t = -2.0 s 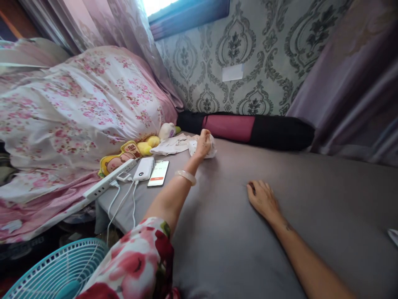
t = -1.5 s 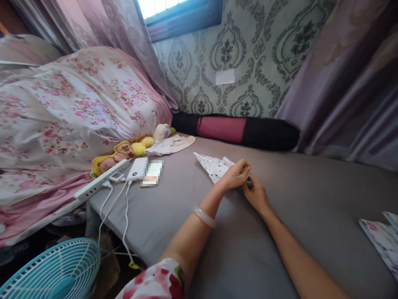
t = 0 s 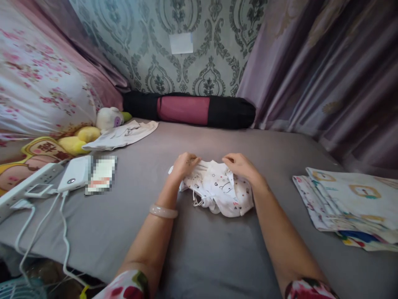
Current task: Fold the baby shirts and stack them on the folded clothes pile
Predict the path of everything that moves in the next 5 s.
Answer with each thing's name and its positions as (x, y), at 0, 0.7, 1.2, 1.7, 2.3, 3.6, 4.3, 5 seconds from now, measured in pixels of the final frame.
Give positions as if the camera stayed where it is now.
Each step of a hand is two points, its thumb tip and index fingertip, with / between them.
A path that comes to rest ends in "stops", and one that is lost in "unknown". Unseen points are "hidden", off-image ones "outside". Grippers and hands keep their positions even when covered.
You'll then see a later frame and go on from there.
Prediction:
white patterned baby shirt with hippo print: (215, 188) (220, 184) (219, 185) (218, 180) (225, 176) (214, 128) (215, 128) (213, 142)
left hand: (201, 159)/(199, 163) (214, 157)/(216, 157) (211, 151)/(212, 154) (192, 162)/(194, 156) (194, 142)/(193, 144) (195, 95)/(192, 98) (191, 94)/(191, 98) (169, 91)/(173, 95)
right hand: (225, 161)/(226, 166) (234, 161)/(233, 162) (222, 157)/(222, 161) (231, 152)/(230, 155) (249, 144)/(244, 148) (251, 104)/(252, 109) (249, 98)/(246, 103) (266, 106)/(258, 111)

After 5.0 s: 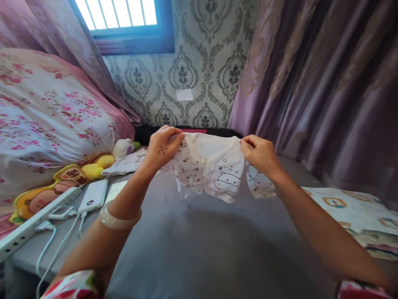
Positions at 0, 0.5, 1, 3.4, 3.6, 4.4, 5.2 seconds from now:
white patterned baby shirt with hippo print: (210, 164) (211, 200) (210, 202) (209, 183) stops
left hand: (183, 135)/(184, 136) (191, 171)/(193, 173) (196, 175)/(196, 176) (220, 176)/(222, 172) (220, 177)/(222, 172) (210, 175)/(216, 169) (173, 177)/(169, 177)
right hand: (242, 141)/(238, 144) (226, 172)/(225, 176) (220, 175)/(220, 178) (254, 183)/(255, 182) (245, 174)/(244, 174) (224, 172)/(225, 170) (188, 168)/(189, 165)

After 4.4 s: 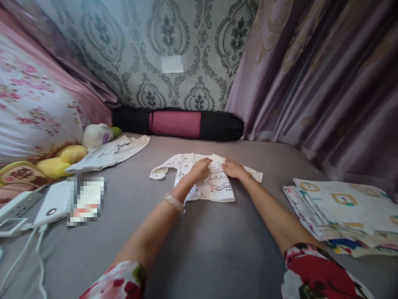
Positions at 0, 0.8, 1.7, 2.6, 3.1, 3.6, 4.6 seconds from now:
left hand: (206, 169)/(212, 161) (161, 173)/(157, 172) (152, 164)/(153, 166) (167, 195)/(167, 188) (173, 193)/(173, 188) (168, 198)/(170, 192) (200, 193)/(197, 191)
right hand: (222, 164)/(222, 161) (179, 161)/(181, 156) (176, 164)/(178, 156) (238, 192)/(235, 184) (229, 196)/(230, 187) (234, 202)/(233, 195) (207, 183)/(206, 185)

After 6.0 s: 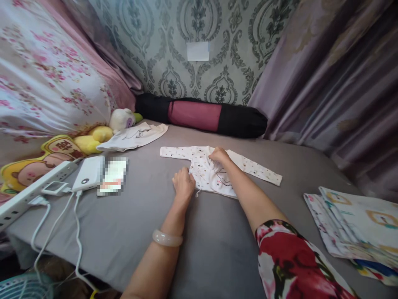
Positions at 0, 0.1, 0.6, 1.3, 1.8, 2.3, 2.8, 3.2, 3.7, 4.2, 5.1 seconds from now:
left hand: (189, 175)/(189, 171) (188, 175)/(188, 171) (208, 173)/(204, 176) (207, 176)/(205, 178) (205, 177)/(203, 179) (204, 177)/(202, 180) (214, 182)/(213, 173) (214, 183)/(212, 175) (223, 171)/(217, 171) (236, 172)/(236, 169) (243, 171)/(240, 157)
right hand: (212, 158)/(212, 156) (213, 159)/(213, 156) (219, 158)/(215, 157) (218, 157)/(216, 157) (217, 159)/(215, 157) (209, 186)/(213, 174) (226, 179)/(229, 169) (225, 180)/(229, 171) (267, 169)/(263, 171) unknown

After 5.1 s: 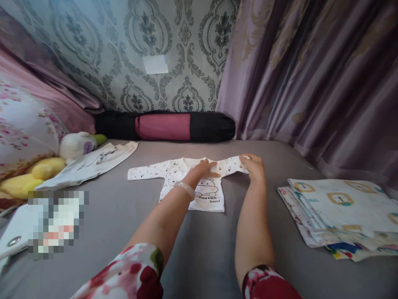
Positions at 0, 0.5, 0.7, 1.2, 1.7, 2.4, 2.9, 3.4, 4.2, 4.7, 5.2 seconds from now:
left hand: (220, 177)/(216, 163) (221, 179)/(215, 164) (215, 176)/(211, 165) (197, 179)/(192, 162) (193, 178)/(193, 166) (192, 176)/(192, 169) (193, 178)/(192, 170) (164, 167)/(164, 163) (138, 175)/(130, 174) (135, 174)/(131, 176) (133, 171)/(133, 171)
right hand: (239, 158)/(239, 155) (217, 153)/(219, 152) (214, 153)/(217, 153) (201, 154)/(201, 157) (195, 170)/(192, 165) (201, 167)/(206, 160) (204, 167)/(211, 161) (192, 164)/(202, 158) (174, 169)/(179, 160) (172, 167)/(176, 163) (166, 171)/(168, 167)

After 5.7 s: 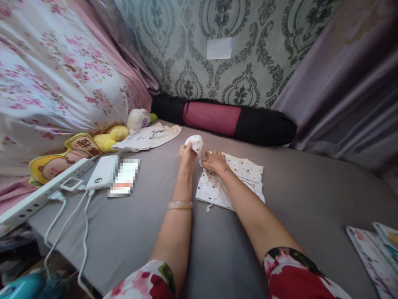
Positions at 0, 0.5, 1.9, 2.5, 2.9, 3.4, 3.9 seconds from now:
left hand: (192, 140)/(190, 144) (219, 147)/(218, 148) (221, 163)/(225, 156) (224, 164)/(221, 158) (226, 164)/(222, 157) (225, 168)/(221, 156) (218, 193)/(217, 177)
right hand: (204, 160)/(207, 156) (228, 154)/(223, 155) (241, 163)/(242, 160) (227, 164)/(228, 159) (235, 168)/(237, 161) (236, 172)/(238, 162) (227, 196)/(226, 183)

